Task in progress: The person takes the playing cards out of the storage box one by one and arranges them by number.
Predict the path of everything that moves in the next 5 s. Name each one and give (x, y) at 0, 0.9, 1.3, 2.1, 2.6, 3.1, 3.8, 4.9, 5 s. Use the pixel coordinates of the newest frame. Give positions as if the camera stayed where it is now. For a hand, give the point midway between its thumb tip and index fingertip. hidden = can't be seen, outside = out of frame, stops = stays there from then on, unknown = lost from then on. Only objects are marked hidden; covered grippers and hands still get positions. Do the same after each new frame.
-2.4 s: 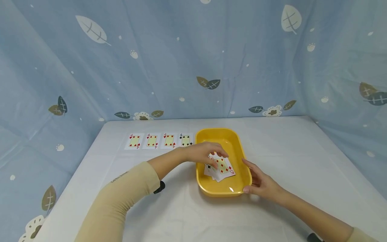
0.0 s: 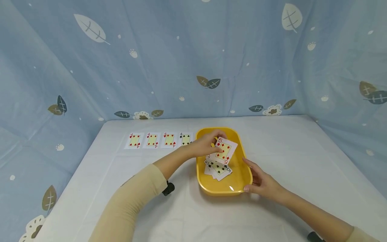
five of diamonds playing card: (222, 151) (206, 147) (190, 146) (183, 157) (184, 162) (184, 162) stops
left hand: (224, 146) (203, 142) (188, 141) (182, 151) (182, 156) (183, 157) (183, 158) (191, 147) (193, 147)

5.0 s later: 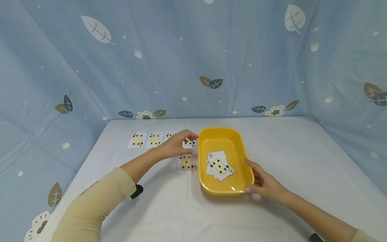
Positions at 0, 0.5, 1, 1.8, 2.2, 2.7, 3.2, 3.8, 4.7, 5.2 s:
five of spades playing card: (221, 167) (221, 167) (221, 167) (221, 168) (220, 167) (221, 162) (225, 152) (216, 146) (193, 140) (178, 144)
left hand: (195, 147) (211, 150) (223, 159) (227, 172) (225, 172) (230, 167) (232, 149) (220, 138) (194, 133) (178, 135)

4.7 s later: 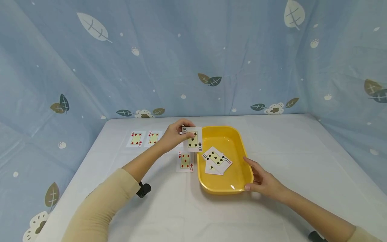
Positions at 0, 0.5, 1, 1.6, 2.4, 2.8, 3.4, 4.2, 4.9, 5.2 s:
five of spades playing card: (192, 139) (177, 143) (166, 144) (165, 154) (164, 158) stops
left hand: (193, 131) (177, 134) (166, 136) (166, 146) (165, 152) (165, 154) (167, 155) (166, 155) (173, 143) (180, 142)

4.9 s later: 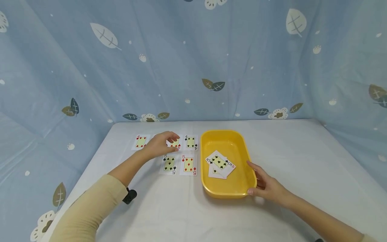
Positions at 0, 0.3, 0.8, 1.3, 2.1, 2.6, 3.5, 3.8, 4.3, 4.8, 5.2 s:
five of clubs playing card: (219, 161) (219, 161) (219, 161) (219, 161) (219, 161) (220, 161) (224, 157) (226, 152) (223, 145) (219, 139) (211, 135)
six of diamonds playing card: (226, 167) (226, 167) (226, 167) (226, 167) (226, 167) (226, 167) (227, 166) (230, 157) (225, 157) stops
left hand: (177, 145) (183, 145) (198, 143) (215, 149) (225, 164) (223, 167) (227, 158) (228, 153) (225, 137) (217, 131) (208, 127)

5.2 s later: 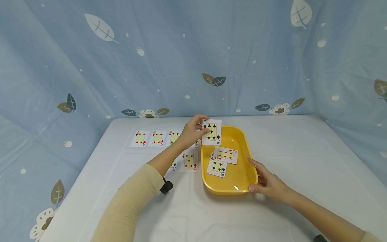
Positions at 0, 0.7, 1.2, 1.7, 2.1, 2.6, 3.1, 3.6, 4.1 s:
five of clubs playing card: (212, 132) (190, 134) (173, 137) (158, 133) (148, 134) (145, 145) (147, 152) (150, 157) (149, 158)
left hand: (208, 124) (186, 126) (168, 129) (153, 126) (142, 127) (141, 138) (144, 145) (146, 151) (147, 153)

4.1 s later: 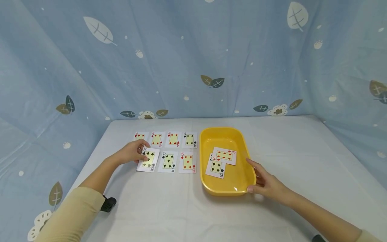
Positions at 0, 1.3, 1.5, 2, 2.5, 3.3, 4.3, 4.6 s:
left hand: (146, 154) (147, 153) (150, 150) (160, 140) (179, 139) (202, 134) (226, 147) (230, 152)

